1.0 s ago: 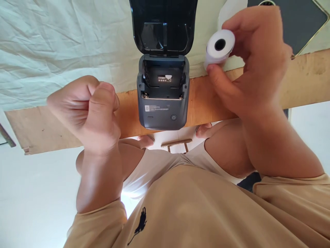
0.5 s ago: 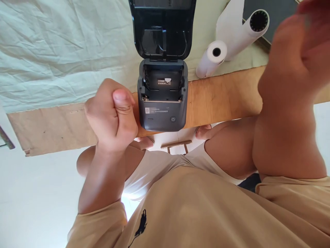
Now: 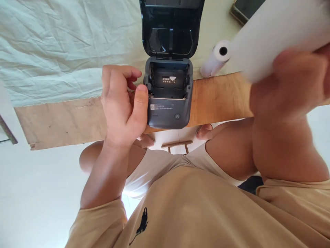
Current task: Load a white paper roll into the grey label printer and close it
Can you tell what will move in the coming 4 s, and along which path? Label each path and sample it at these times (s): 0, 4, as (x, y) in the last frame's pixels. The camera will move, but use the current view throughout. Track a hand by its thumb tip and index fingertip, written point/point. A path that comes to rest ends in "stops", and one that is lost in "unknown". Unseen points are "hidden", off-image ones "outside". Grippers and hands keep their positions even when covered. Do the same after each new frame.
grey label printer: (169, 87) (171, 96)
left hand: (143, 83)/(144, 76) (162, 116)/(150, 56)

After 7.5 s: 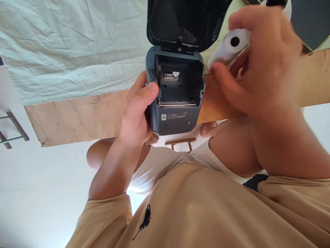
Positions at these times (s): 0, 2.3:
left hand: (163, 72)/(178, 78) (179, 108)/(153, 52)
right hand: (225, 65)/(229, 27) (208, 84)/(196, 45)

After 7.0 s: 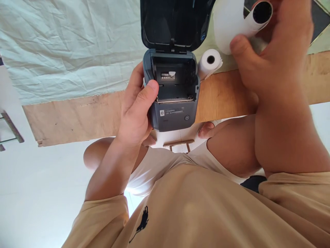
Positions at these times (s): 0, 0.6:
white paper roll with wide black core: (242, 30) (233, 42)

